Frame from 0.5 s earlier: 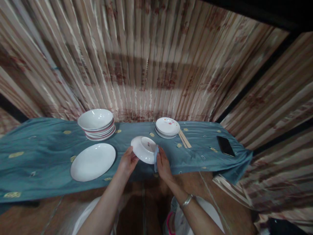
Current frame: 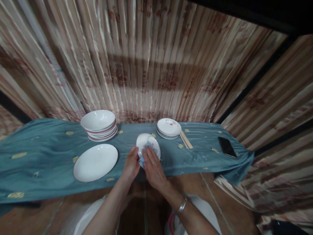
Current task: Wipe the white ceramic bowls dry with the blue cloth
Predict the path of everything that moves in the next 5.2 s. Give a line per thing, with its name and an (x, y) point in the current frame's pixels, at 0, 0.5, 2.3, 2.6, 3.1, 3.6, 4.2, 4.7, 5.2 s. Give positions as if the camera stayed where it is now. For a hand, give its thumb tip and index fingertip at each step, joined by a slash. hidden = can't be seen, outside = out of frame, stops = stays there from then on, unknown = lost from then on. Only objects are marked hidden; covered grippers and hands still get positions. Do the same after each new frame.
white shallow bowl with floral pattern: (148, 148) (155, 148) (150, 151) (144, 149) (141, 150) (140, 150) (142, 146) (145, 147) (149, 148)
light blue cloth: (146, 153) (149, 149) (163, 148) (157, 154) (151, 158) (155, 157) (143, 154) (148, 144) (154, 141)
left hand: (140, 148)/(139, 147) (143, 149)/(147, 149) (141, 149)/(141, 145) (136, 148)/(135, 144) (133, 148)/(133, 144) (131, 149)/(130, 144) (133, 146)/(134, 142) unknown
right hand: (146, 163)/(142, 150) (149, 153)/(147, 141) (165, 141)/(160, 147) (159, 146)/(156, 144) (154, 153)/(154, 147) (156, 150)/(153, 147) (143, 164)/(139, 151) (142, 158)/(138, 147) (153, 148)/(152, 137)

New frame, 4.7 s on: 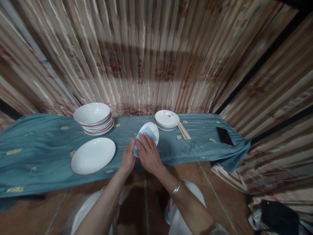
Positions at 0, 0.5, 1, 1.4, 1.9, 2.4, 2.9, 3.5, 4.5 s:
white shallow bowl with floral pattern: (142, 139) (146, 140) (149, 141) (144, 140) (141, 139) (146, 139) (146, 140) (143, 140) (149, 145)
light blue cloth: (145, 136) (150, 133) (157, 137) (152, 139) (144, 146) (143, 140) (154, 138) (149, 148) (165, 144)
right hand: (139, 150)/(135, 139) (150, 140)/(148, 129) (162, 133)/(159, 126) (154, 137)/(155, 129) (144, 148)/(145, 138) (145, 143)/(146, 129) (157, 135)/(157, 129) (151, 145)/(152, 140) (166, 138)/(163, 141)

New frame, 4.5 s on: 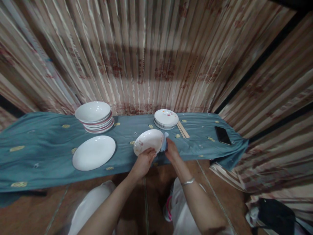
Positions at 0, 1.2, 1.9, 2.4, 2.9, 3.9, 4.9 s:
light blue cloth: (164, 142) (160, 141) (150, 137) (141, 142) (154, 147) (138, 148) (166, 140)
left hand: (156, 154)/(158, 154) (139, 155)/(139, 145) (138, 155)/(139, 145) (137, 155)/(138, 146) (139, 153)/(139, 145) (138, 155)/(138, 146) (140, 154)/(138, 145)
right hand: (165, 136)/(162, 140) (160, 138)/(159, 141) (141, 142)/(139, 134) (138, 153)/(130, 147) (156, 153)/(150, 153) (136, 149)/(134, 145) (162, 149)/(159, 150)

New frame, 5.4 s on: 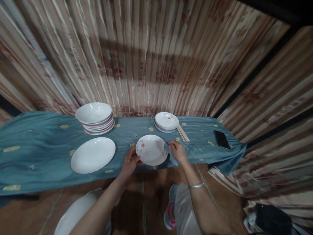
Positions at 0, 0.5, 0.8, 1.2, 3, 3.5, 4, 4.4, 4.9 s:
white shallow bowl with floral pattern: (152, 150) (153, 147) (155, 139) (159, 130) (167, 120) stops
plain white shallow bowl: (93, 155) (93, 155) (93, 155) (93, 155) (93, 155) (93, 155) (94, 156) (114, 152) (147, 146)
light blue cloth: (170, 149) (168, 156) (167, 162) (166, 153) hidden (131, 165) (121, 168) (137, 162) (166, 153)
left hand: (141, 156)/(138, 147) (142, 154)/(138, 147) (145, 146)/(140, 140) (151, 136)/(144, 130) (151, 134)/(144, 127) (102, 143)/(97, 136) unknown

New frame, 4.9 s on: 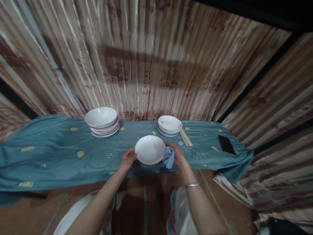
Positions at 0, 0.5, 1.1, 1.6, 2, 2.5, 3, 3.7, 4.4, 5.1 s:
light blue cloth: (169, 157) (171, 144) (153, 147) (141, 145) (145, 141) (158, 138) (160, 148) (144, 144) (158, 140) (157, 152)
right hand: (166, 143)/(164, 143) (174, 137)/(175, 134) (154, 154)/(150, 147) (142, 155)/(136, 147) (146, 148)/(142, 140) (160, 147)/(156, 141) (162, 157)/(158, 157) (143, 153)/(138, 149) (156, 148)/(153, 143) (157, 161)/(154, 161)

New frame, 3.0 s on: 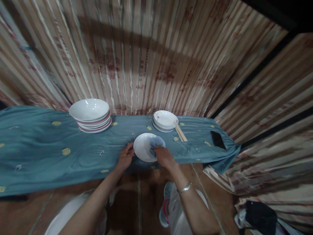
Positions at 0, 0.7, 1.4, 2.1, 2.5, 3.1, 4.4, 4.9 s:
light blue cloth: (156, 144) (140, 140) (153, 136) (152, 148) (143, 145) (152, 135) (137, 144) (140, 138)
left hand: (136, 149)/(136, 144) (134, 147)/(135, 144) (135, 147)/(135, 144) (135, 147)/(135, 144) (136, 147)/(136, 144) (135, 147)/(136, 144) (130, 144)/(132, 142) (131, 143)/(131, 141)
right hand: (157, 153)/(153, 153) (138, 149)/(133, 146) (152, 144)/(148, 139) (153, 157)/(149, 158) (144, 154)/(140, 157) (149, 144)/(145, 141) (136, 154)/(131, 155) (137, 143)/(133, 141)

